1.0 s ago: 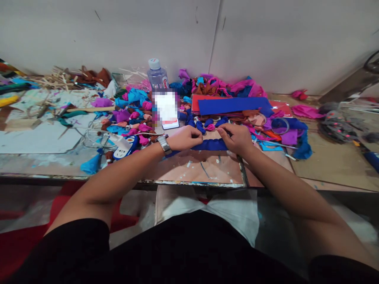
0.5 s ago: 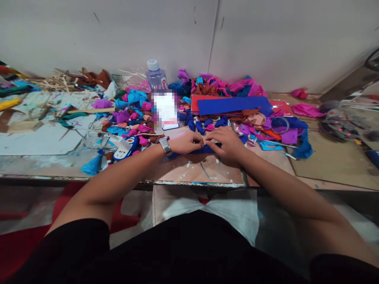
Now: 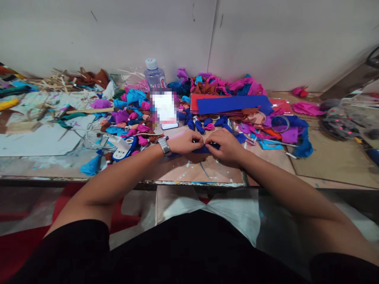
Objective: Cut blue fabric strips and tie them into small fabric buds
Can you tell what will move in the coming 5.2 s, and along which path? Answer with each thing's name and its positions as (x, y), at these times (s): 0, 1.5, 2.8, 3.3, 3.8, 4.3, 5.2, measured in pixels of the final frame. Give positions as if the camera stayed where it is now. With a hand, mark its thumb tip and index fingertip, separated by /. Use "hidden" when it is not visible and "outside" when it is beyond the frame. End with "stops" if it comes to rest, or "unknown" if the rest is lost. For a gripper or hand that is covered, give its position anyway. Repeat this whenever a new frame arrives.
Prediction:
left hand: (230, 143)/(225, 148) (228, 142)/(230, 143) (220, 137)/(223, 137) (218, 133)/(219, 136) (229, 140)/(226, 142) (229, 143)/(227, 148) (230, 141)/(229, 146)

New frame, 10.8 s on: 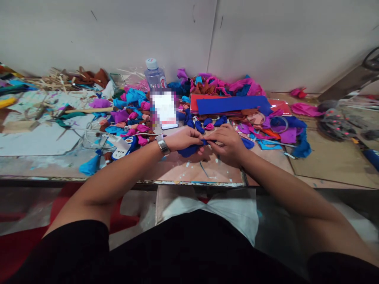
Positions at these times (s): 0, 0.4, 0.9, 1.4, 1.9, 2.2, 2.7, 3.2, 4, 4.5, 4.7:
dark blue fabric strip: (201, 144) (198, 146) (205, 143) (206, 143) (209, 141) (208, 141) (207, 141) (206, 141) (201, 146) (205, 141) (204, 142)

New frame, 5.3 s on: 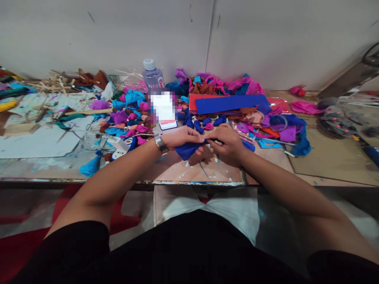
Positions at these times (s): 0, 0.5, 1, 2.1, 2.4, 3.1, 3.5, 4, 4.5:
dark blue fabric strip: (197, 146) (196, 147) (201, 143) (214, 140) (208, 140) (207, 140) (206, 139) (211, 140) (204, 140)

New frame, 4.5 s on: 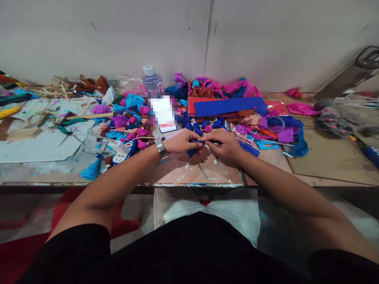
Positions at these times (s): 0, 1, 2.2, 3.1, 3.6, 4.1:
dark blue fabric strip: (204, 143) (198, 148) (203, 141) (204, 140) (205, 140) (200, 142)
left hand: (231, 144)/(228, 149) (233, 142)/(229, 146) (230, 143)/(229, 146) (230, 140)/(228, 144) (232, 139)/(230, 142) (227, 139)/(231, 138)

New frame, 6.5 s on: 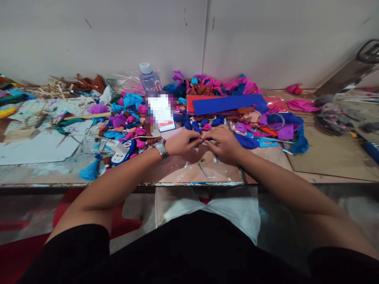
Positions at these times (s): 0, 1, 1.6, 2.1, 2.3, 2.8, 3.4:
dark blue fabric strip: (244, 141) (244, 141) (245, 141) (244, 142) (245, 142) (243, 142) (206, 135)
left hand: (228, 138)/(226, 143) (230, 138)/(225, 144) (229, 138)/(226, 141) (229, 138)/(228, 140) (228, 138)/(227, 140) (228, 138)/(227, 140) (226, 135)/(229, 131)
right hand: (230, 139)/(228, 138) (230, 141)/(228, 139) (230, 139)/(229, 138) (231, 138)/(230, 139) (230, 138)/(229, 138) (231, 138)/(230, 139) (237, 132)/(236, 132)

